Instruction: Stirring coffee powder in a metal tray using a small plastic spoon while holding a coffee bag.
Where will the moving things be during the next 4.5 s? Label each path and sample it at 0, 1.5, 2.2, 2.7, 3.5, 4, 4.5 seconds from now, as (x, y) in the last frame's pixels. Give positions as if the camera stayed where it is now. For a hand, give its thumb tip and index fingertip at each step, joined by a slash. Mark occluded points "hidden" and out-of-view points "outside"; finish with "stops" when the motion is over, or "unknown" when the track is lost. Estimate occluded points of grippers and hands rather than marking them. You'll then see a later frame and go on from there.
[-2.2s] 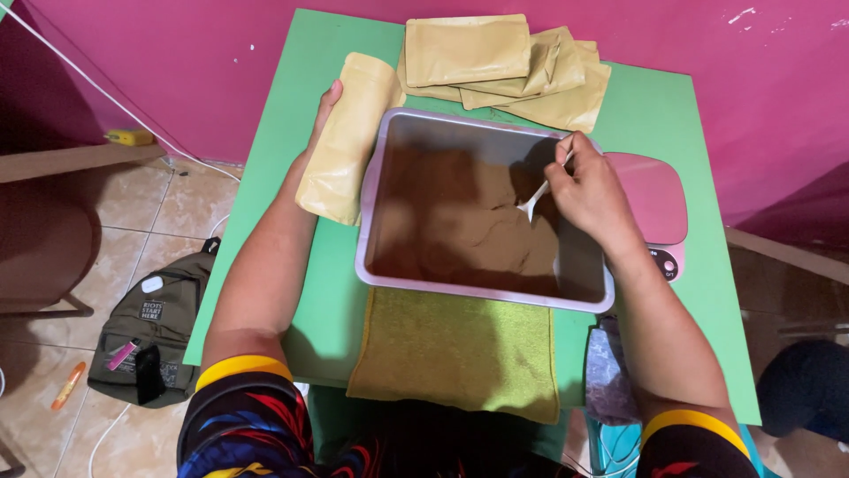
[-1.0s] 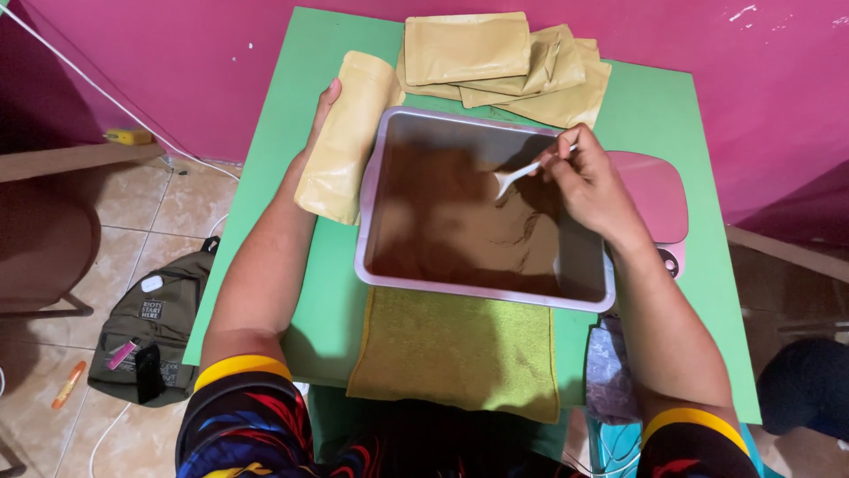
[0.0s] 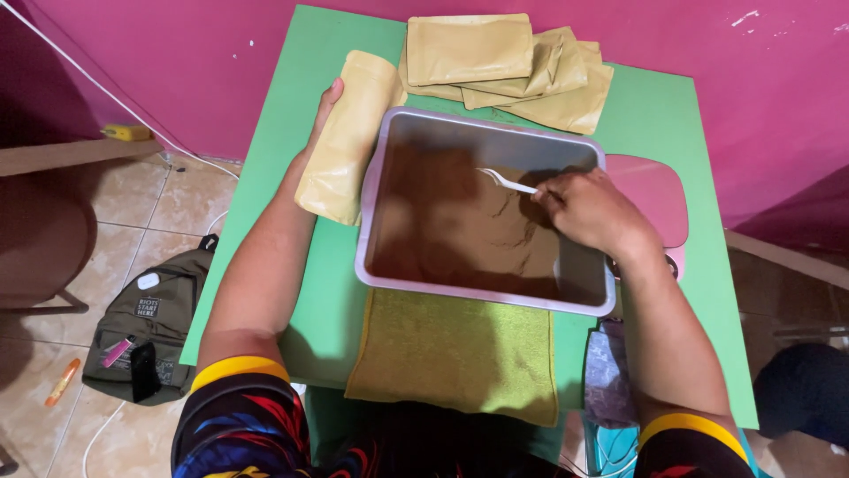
white plastic spoon: (515, 186) (540, 153) (544, 135) (561, 122) (532, 154) (521, 174) (529, 200)
right hand: (543, 193)/(533, 196) (583, 167)/(579, 161) (587, 152)/(584, 147) (597, 143)/(593, 141) (578, 163)/(568, 156) (559, 183)/(553, 182) (545, 192)/(551, 197)

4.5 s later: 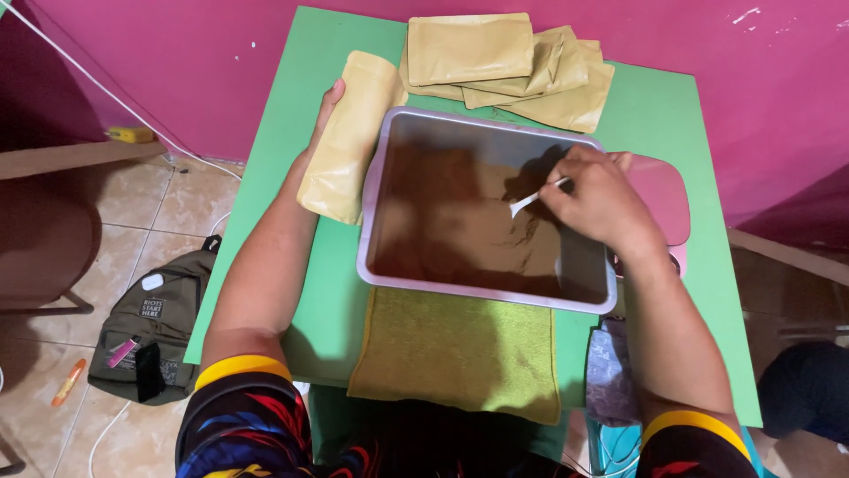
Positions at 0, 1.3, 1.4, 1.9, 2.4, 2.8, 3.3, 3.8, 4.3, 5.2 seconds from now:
white plastic spoon: (529, 199) (531, 180) (533, 180) (527, 176) (527, 176) (530, 179) (526, 178) (524, 177) (526, 178) (522, 165)
open kraft paper coffee bag: (349, 135) (344, 109) (318, 109) (319, 213) stops
left hand: (345, 81)/(399, 90) (334, 58)/(379, 76) (346, 67)/(353, 66) (368, 280)/(308, 195) outside/(366, 456) (327, 437)/(323, 298) (275, 396)/(248, 323) (264, 396)/(226, 360) (342, 463)/(283, 468) (360, 178)/(302, 104)
right hand: (546, 192)/(552, 197) (551, 165)/(559, 181) (552, 163)/(561, 182) (536, 157)/(556, 171) (533, 159)/(559, 173) (532, 163)/(559, 175) (529, 165)/(556, 174) (528, 163)/(557, 173) (531, 163)/(559, 173) (528, 161)/(545, 166)

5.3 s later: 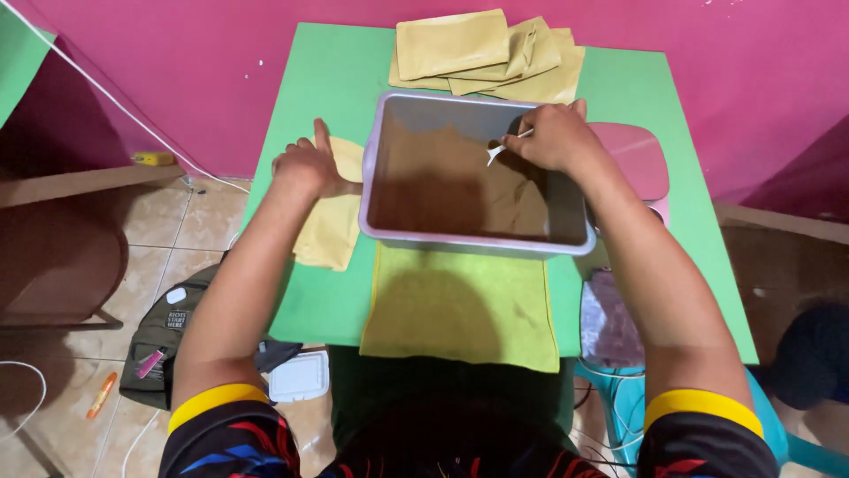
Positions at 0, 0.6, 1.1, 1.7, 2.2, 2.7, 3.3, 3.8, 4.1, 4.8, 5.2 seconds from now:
white plastic spoon: (501, 147) (521, 125) (501, 166) (525, 143) (496, 134) (559, 155) (533, 170) (551, 163) (547, 166) (525, 142) (498, 132)
open kraft paper coffee bag: (330, 206) (323, 187) (322, 71) (393, 49) stops
left hand: (373, 190)/(314, 120) (360, 166)/(326, 113) (366, 98)/(320, 26) (419, 101)/(441, 28) (422, 104)/(439, 37) stops
right hand: (505, 141)/(522, 144) (530, 122)/(551, 120) (498, 159)/(514, 168) (524, 136)/(543, 135) (503, 133)/(516, 139) (561, 145)/(575, 148) (535, 155)/(556, 165) (550, 148)/(569, 160) (544, 150)/(556, 171) (527, 128)/(542, 141) (503, 125)/(508, 140)

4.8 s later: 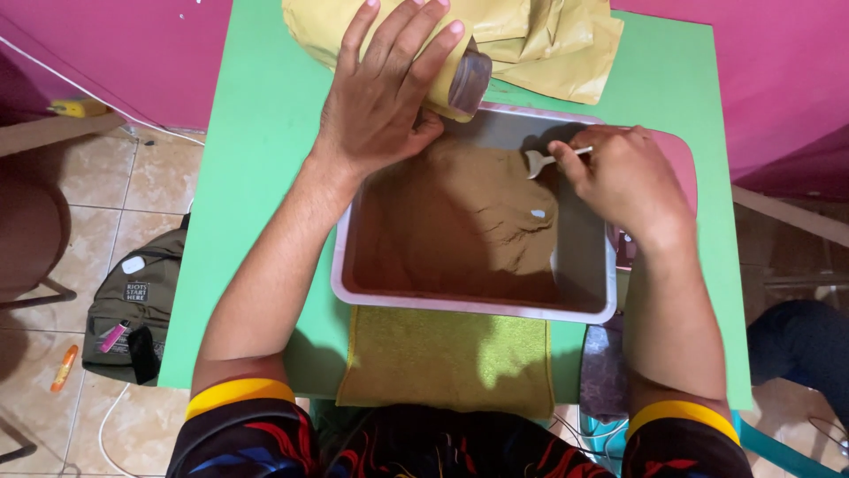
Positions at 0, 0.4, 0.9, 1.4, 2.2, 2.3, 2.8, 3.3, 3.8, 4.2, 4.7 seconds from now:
white plastic spoon: (549, 159) (519, 150) (541, 162) (538, 150) (519, 166) (500, 164) (517, 166) (506, 171) (510, 165) (521, 154) (501, 161)
right hand: (555, 146)/(570, 158) (527, 145)/(529, 159) (571, 181)/(557, 172) (556, 154)/(575, 145) (556, 178)/(543, 179) (539, 177)/(531, 178) (580, 169)/(560, 178) (549, 178)/(538, 179) (555, 169)/(543, 177) (569, 178)/(560, 167) (537, 165)/(525, 169)

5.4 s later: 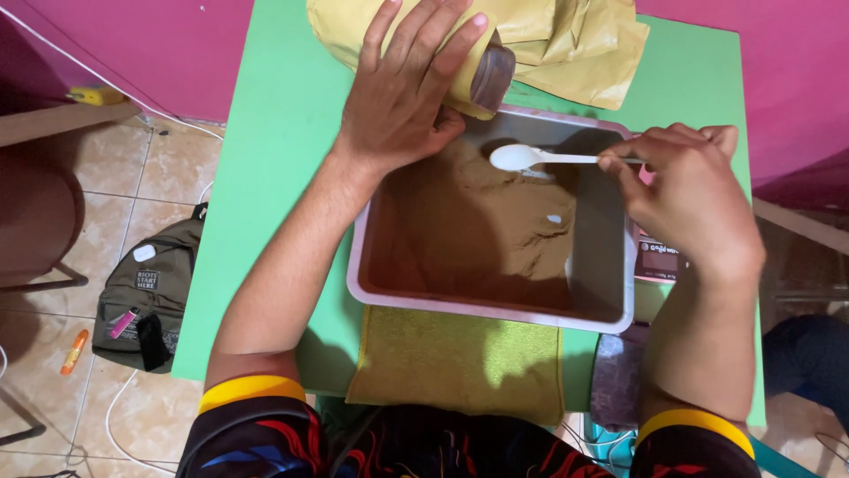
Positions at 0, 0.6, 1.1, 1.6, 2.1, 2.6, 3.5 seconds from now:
white plastic spoon: (550, 158) (521, 161) (545, 161) (521, 161) (532, 166) (521, 158) (474, 161)
open kraft paper coffee bag: (409, 42) (409, 42) (408, 41) (397, 37) (351, 57) (355, 51) (355, 45)
left hand: (443, 104)/(479, 20) (446, 106)/(479, 20) (446, 106)/(478, 18) (444, 104)/(458, 9) (412, 78)/outside (408, 84)/outside (406, 81)/outside
right hand: (602, 169)/(595, 163) (565, 166)/(553, 169) (591, 161)/(582, 160) (566, 166)/(556, 171) (578, 165)/(566, 165) (565, 162)/(557, 169) (503, 159)/(493, 166)

